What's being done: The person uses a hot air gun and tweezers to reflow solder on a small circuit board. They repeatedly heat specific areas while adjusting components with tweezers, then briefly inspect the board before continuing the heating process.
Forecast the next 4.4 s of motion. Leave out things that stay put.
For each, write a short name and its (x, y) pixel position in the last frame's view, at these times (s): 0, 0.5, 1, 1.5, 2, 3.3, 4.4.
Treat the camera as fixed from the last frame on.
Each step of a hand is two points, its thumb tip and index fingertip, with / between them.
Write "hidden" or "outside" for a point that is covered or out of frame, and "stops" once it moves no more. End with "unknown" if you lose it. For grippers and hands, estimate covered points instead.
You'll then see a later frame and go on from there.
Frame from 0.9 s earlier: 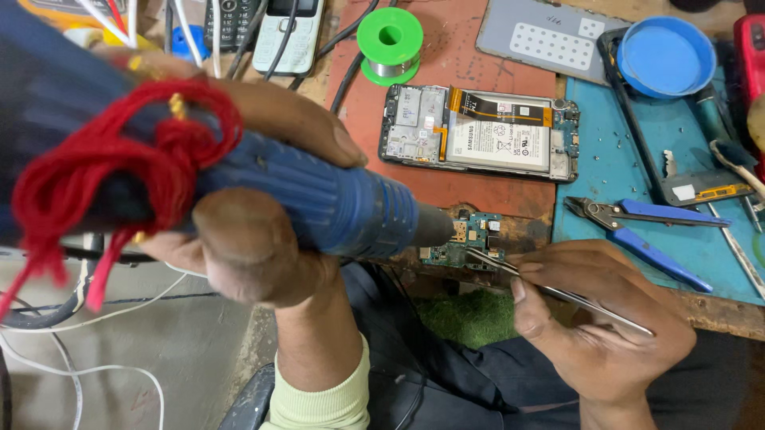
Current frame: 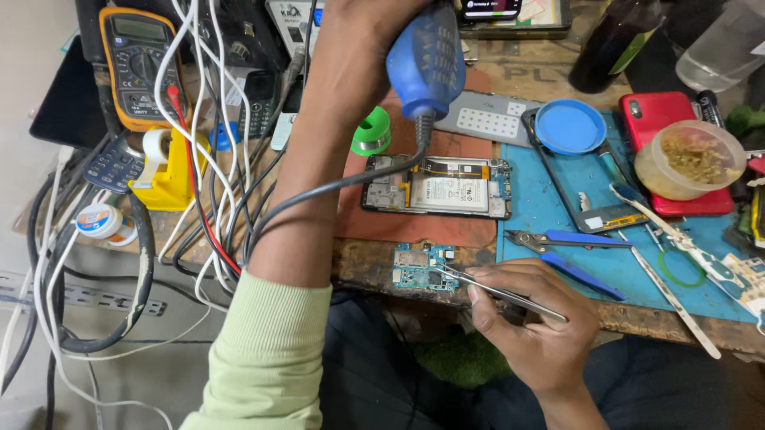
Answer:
curved metal tweezers: (502, 294) (503, 290) (509, 291) (511, 290) (534, 295) (569, 397) (553, 376)
thin black cable: hidden hidden hidden hidden (378, 374) (230, 344) (324, 348)
right hand: (472, 292)/(482, 271) (472, 290)/(483, 269) (474, 290)/(485, 268) (483, 288)/(497, 266) (513, 281)/(516, 263) (544, 372)/(548, 366) (536, 367)/(539, 356)

